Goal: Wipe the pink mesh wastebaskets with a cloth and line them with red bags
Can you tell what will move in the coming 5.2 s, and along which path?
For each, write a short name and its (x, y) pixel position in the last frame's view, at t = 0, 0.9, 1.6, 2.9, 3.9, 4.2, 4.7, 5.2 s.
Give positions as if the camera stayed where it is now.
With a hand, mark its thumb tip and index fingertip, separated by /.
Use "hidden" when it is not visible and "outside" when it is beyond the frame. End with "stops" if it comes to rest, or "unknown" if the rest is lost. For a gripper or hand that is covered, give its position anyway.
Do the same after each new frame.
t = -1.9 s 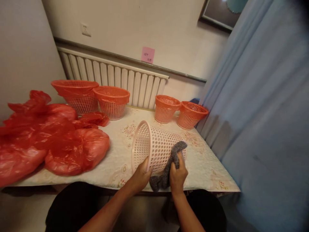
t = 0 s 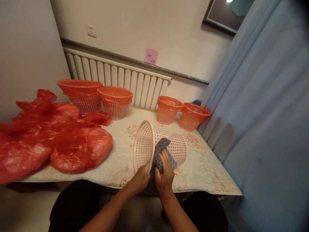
pink mesh wastebasket: (159, 148) (158, 150) (159, 149) (156, 151) (157, 151) (156, 153) (153, 153) (158, 154)
gray cloth: (160, 155) (158, 166) (173, 163) (171, 162) (158, 166) (163, 167) (172, 162) (162, 157)
left hand: (154, 171)/(160, 160) (157, 164)/(161, 153) (155, 168)/(159, 157) (157, 169)/(160, 158) (153, 180)/(160, 168) (150, 190)/(160, 178) (149, 188)/(158, 179) (157, 188)/(164, 181)
right hand: (160, 167)/(160, 154) (163, 146)/(159, 134) (178, 161)/(179, 150) (177, 148)/(172, 138) (160, 153)/(158, 139) (159, 139)/(154, 130) (174, 137)/(169, 130) (160, 163)/(163, 147)

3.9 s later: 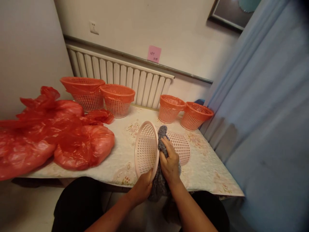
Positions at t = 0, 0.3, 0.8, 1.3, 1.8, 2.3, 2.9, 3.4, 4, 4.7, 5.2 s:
pink mesh wastebasket: (159, 150) (158, 152) (155, 152) (161, 153) (163, 161) (158, 157) (168, 158) (167, 156) (165, 155) (164, 156) (157, 154)
gray cloth: (161, 165) (166, 166) (175, 161) (166, 157) (191, 168) (197, 160) (171, 138) (165, 148) (179, 151) (180, 163) (175, 163)
left hand: (155, 179)/(162, 167) (152, 189)/(162, 177) (152, 186)/(160, 178) (160, 187)/(167, 180) (139, 159)/(132, 147) (129, 147)/(129, 147) (157, 160)/(161, 158) (158, 161)/(158, 162) (156, 163)/(156, 166) (149, 167)/(149, 171) (138, 172)/(135, 172)
right hand: (163, 152)/(161, 138) (162, 139)/(157, 129) (177, 136)/(172, 130) (163, 162)/(167, 146) (187, 159)/(186, 142) (197, 147)/(201, 138) (171, 156)/(170, 142) (169, 151)/(166, 150) (186, 147)/(183, 143) (190, 161)/(192, 158) (185, 158)/(184, 157)

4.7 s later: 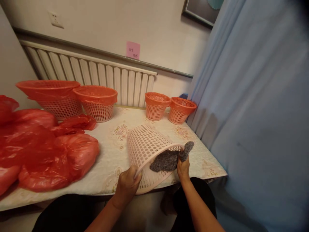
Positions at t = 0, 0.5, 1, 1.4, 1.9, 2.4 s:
pink mesh wastebasket: (153, 156) (146, 154) (140, 144) (138, 141) (137, 143) (141, 141)
gray cloth: (170, 159) (165, 160) (149, 128) (154, 137) (155, 153) (149, 168)
left hand: (138, 170)/(138, 174) (128, 177)/(124, 178) (121, 152)/(120, 147) (121, 158)/(121, 152) (119, 161)/(117, 154) (121, 160)/(120, 153)
right hand: (179, 155)/(180, 152) (174, 154)/(173, 152) (156, 128)/(154, 127) (160, 135)/(158, 131) (161, 150)/(164, 148) (155, 166)/(155, 165)

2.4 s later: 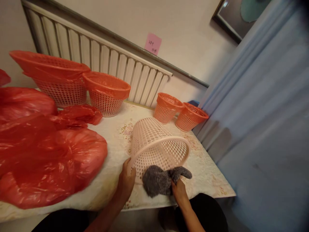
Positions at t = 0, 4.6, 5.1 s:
pink mesh wastebasket: (157, 148) hidden (193, 179)
gray cloth: (162, 180) (155, 155) (156, 150)
right hand: (171, 180)/(169, 178) (154, 162)/(149, 159) (158, 148)/(156, 142)

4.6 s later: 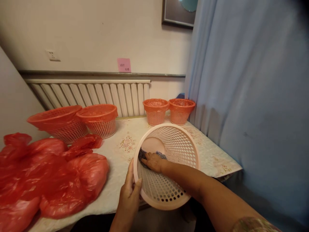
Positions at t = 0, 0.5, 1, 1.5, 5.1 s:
pink mesh wastebasket: hidden (165, 166) (168, 167) (171, 168) hidden
gray cloth: (148, 157) (148, 153) (156, 154) hidden (152, 153)
right hand: (147, 162)/(144, 162) (149, 150)/(147, 146) (159, 148)/(159, 143) unknown

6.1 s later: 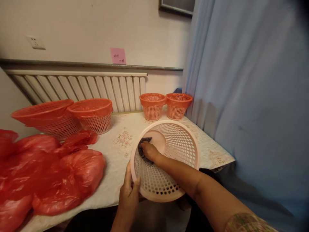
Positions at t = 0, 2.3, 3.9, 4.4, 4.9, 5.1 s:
pink mesh wastebasket: (164, 160) (154, 146) (143, 135) (143, 135) (144, 142) (144, 142)
gray cloth: (144, 148) (160, 161) (146, 155) (154, 149) (148, 172) (147, 170)
left hand: (138, 173)/(130, 160) (134, 165)/(128, 153) (124, 138)/(121, 133) (123, 134)/(121, 130) (140, 143)/(140, 149) (139, 144)/(139, 150)
right hand: (144, 148)/(142, 148) (169, 146)/(163, 141) (145, 148)/(141, 143) (154, 140)/(152, 136) (144, 159)/(144, 155) (144, 162)/(143, 158)

